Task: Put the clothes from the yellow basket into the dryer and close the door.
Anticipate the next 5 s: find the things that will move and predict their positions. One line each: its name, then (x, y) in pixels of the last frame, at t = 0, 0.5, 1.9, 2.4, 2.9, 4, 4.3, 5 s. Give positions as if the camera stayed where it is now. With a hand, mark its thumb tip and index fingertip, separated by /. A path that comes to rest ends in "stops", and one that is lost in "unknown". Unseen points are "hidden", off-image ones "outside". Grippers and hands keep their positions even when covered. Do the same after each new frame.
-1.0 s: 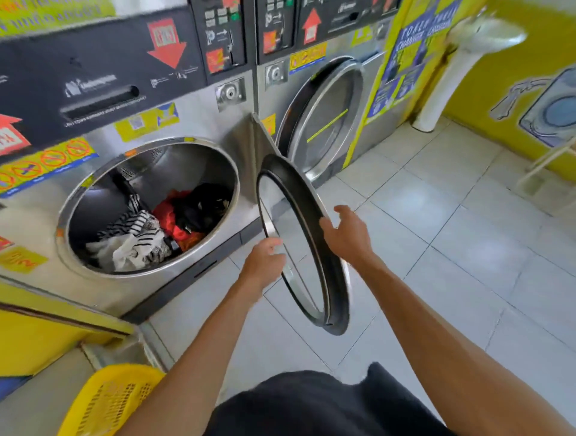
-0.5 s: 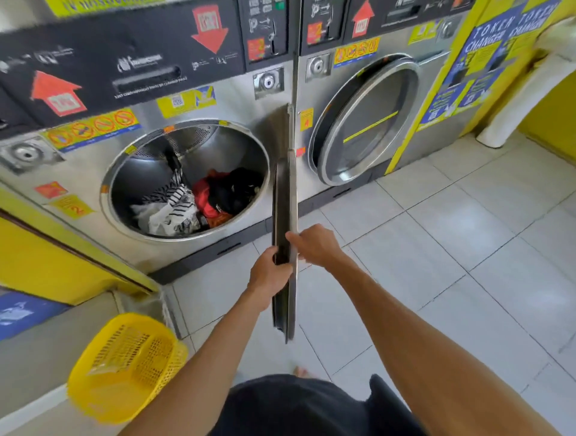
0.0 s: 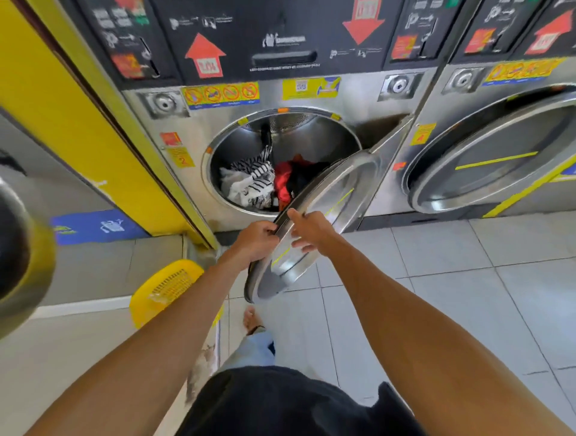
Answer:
round steel-rimmed glass dryer door: (313, 225) (299, 193) (299, 177) (298, 178) (296, 171) (258, 200) stops
round washer door with black handle: (16, 256) (16, 256) (16, 256) (16, 256) (16, 256) (16, 256) outside outside
left hand: (280, 238)/(281, 242) (234, 190)/(237, 175) (223, 141)/(222, 146) (221, 139)/(222, 143) (198, 157)/(203, 147) outside outside outside
right hand: (291, 212)/(290, 227) (250, 160)/(250, 177) (238, 134)/(234, 144) (237, 133)/(234, 142) (234, 130)/(232, 135) outside outside outside

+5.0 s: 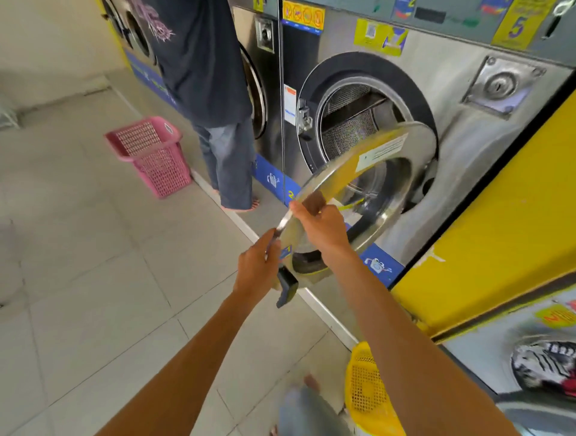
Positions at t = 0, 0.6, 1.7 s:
round washer door with black handle: (353, 205) (348, 185) (375, 173)
left hand: (276, 238)/(279, 231) (243, 168)/(245, 172) (285, 114)/(287, 99)
right hand: (288, 197)/(304, 212) (256, 132)/(291, 148) (301, 95)/(308, 107)

